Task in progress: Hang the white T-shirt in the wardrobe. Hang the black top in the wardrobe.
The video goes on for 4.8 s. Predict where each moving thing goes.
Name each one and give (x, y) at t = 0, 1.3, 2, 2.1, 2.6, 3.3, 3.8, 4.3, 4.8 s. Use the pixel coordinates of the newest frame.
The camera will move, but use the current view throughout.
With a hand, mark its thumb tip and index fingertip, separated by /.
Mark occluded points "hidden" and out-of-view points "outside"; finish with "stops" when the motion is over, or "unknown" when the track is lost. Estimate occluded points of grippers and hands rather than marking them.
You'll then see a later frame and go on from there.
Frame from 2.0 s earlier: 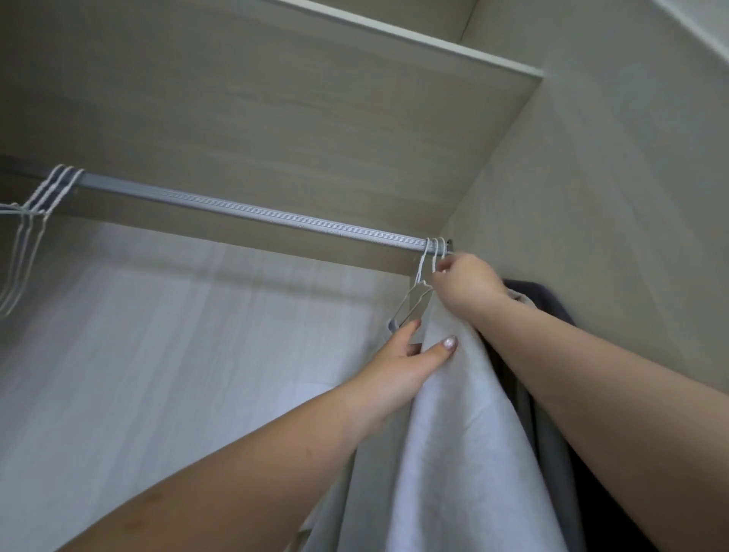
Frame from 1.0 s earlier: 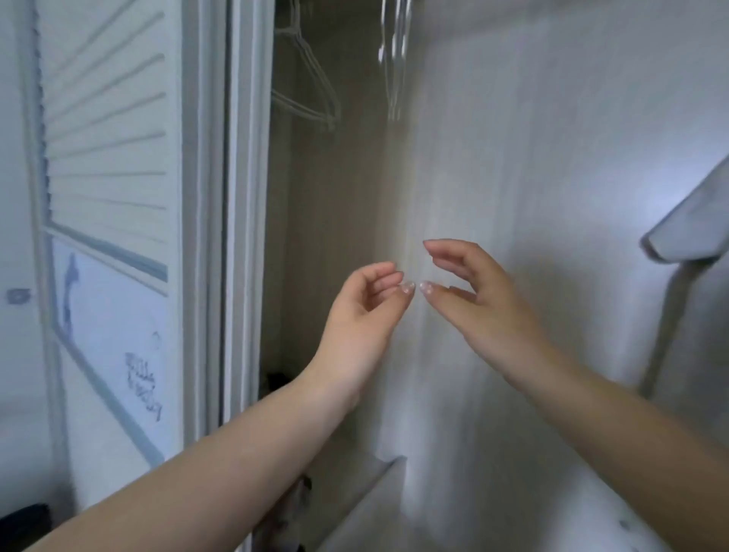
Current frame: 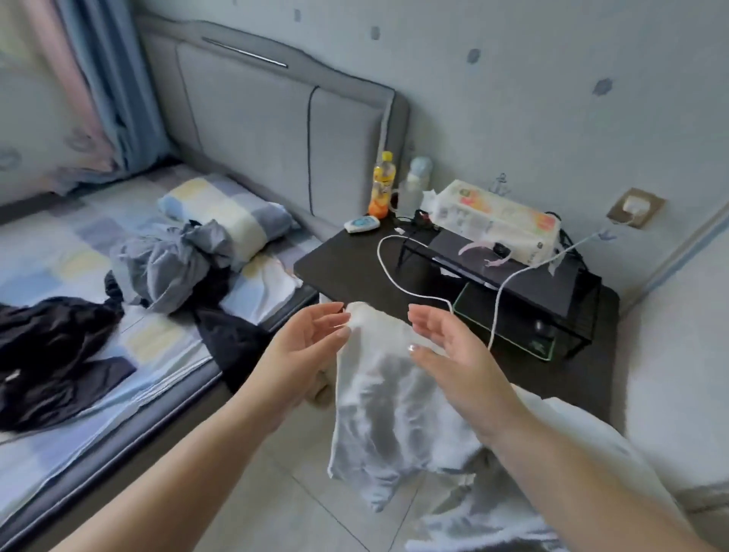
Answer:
left hand: (353, 329)/(346, 305) outside outside outside outside outside outside outside unknown
right hand: (405, 343)/(404, 307) outside outside outside outside outside outside outside outside

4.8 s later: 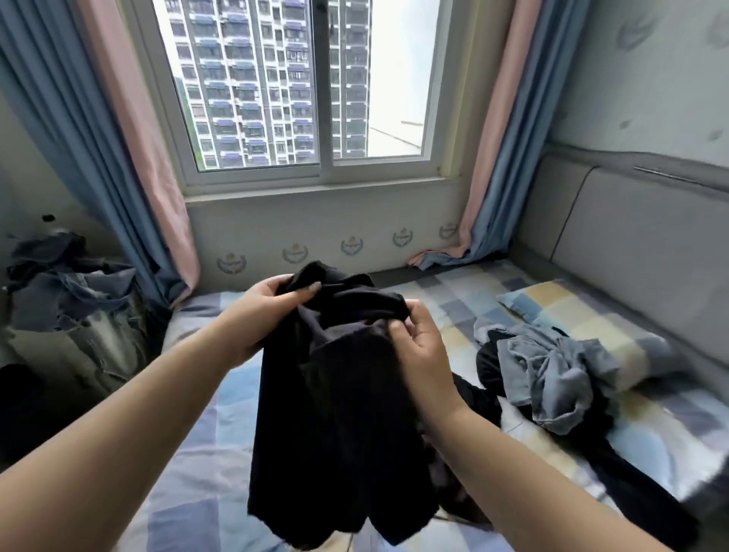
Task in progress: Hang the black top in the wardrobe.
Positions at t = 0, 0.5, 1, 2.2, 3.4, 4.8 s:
black top: (336, 404) (493, 471) outside hidden hidden hidden
left hand: (321, 286)/(328, 286) (551, 350)/(559, 325) unknown
right hand: (386, 317)/(379, 314) (536, 343)/(537, 324) unknown

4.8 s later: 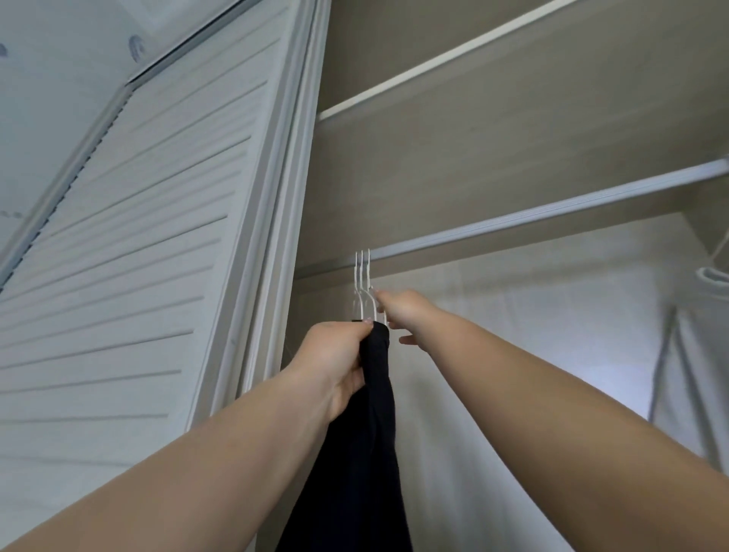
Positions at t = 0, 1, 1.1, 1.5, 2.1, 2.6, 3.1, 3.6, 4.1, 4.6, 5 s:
black top: (359, 455) (421, 540) outside outside outside outside outside outside outside outside outside
white wire hanger: (377, 307) (525, 318) (583, 369) outside hidden outside outside outside outside outside outside
left hand: (374, 322)/(386, 332) (444, 429)/(444, 442) (457, 441)/(454, 447) (435, 505)/(469, 533) outside outside (500, 509)/(495, 528) (515, 521)/(509, 535) (419, 522)/outside outside (475, 550)/outside
right hand: (373, 284)/(377, 306) (521, 353)/(509, 370) (580, 394)/(563, 410) outside outside outside outside outside outside outside outside

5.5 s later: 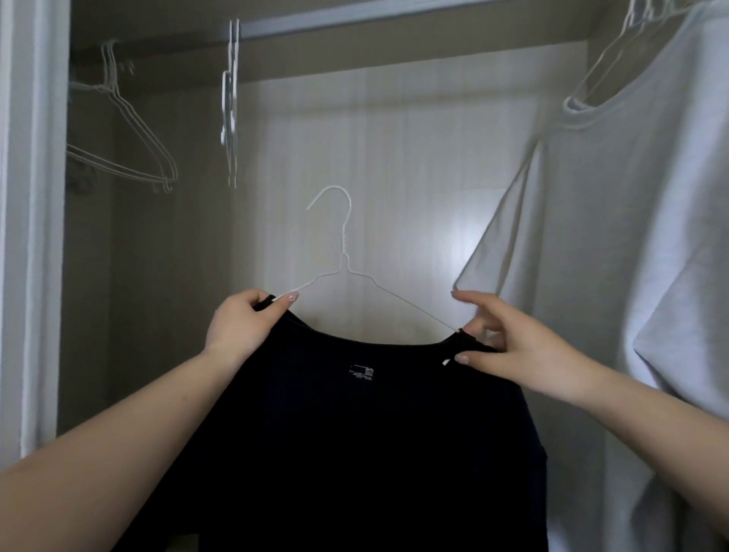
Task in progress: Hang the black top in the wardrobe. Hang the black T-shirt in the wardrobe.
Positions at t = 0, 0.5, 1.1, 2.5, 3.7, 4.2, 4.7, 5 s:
black top: (370, 450) (436, 342) (596, 227) (621, 216) hidden hidden hidden hidden
white wire hanger: (351, 294) (407, 202) (571, 24) outside hidden hidden hidden hidden
left hand: (293, 291)/(274, 317) (382, 212)/(371, 210) (641, 61)/(647, 61) (513, 102)/(516, 96) unknown
right hand: (453, 358)/(443, 304) (508, 249)/(476, 244) (650, 59)/(623, 52) (533, 52)/(532, 24) unknown

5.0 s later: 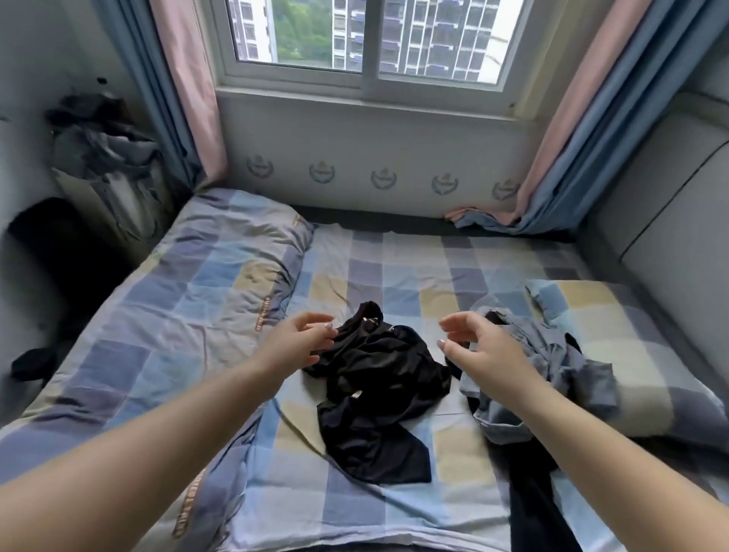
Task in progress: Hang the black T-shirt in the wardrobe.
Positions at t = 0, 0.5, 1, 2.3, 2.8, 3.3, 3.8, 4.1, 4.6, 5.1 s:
black T-shirt with white letters: (376, 387) (376, 387) (394, 376) (382, 355) (410, 288) (428, 234) (441, 207) (492, 222) outside hidden
left hand: (332, 324)/(338, 319) (336, 327)/(341, 326) (318, 349)/(312, 342) (361, 275)/(363, 273) (423, 205)/(425, 202) (392, 191)/(379, 176) (361, 86)/(342, 86) (395, 45)/(371, 59) outside unknown
right hand: (435, 341)/(436, 325) (399, 326)/(398, 319) (332, 348)/(331, 336) (360, 268)/(365, 275) (440, 136)/(442, 155) outside outside outside unknown

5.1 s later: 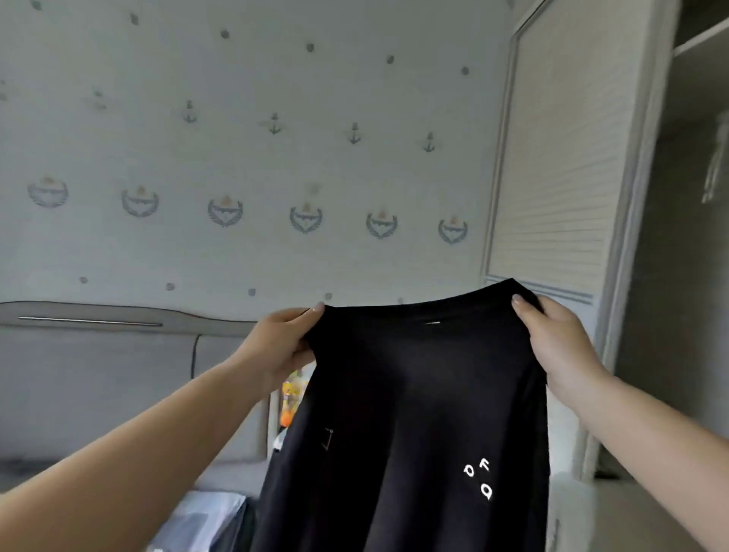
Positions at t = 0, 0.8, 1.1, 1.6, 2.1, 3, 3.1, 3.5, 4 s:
black T-shirt with white letters: (416, 432) outside outside outside outside (696, 282) (692, 280) (706, 272) (706, 276)
white wire hanger: hidden (727, 178) (727, 178) (727, 178) (727, 178) (715, 178) (709, 179) (700, 172) (715, 177)
left hand: (321, 307)/(335, 318) (674, 273)/(683, 279) (724, 252)/(727, 249) outside outside (713, 209)/(715, 203) stops
right hand: (511, 294)/(498, 305) outside outside outside outside (722, 177)/(714, 183) (723, 175)/(715, 182) (688, 166)/(684, 187) (710, 156)/(699, 195)

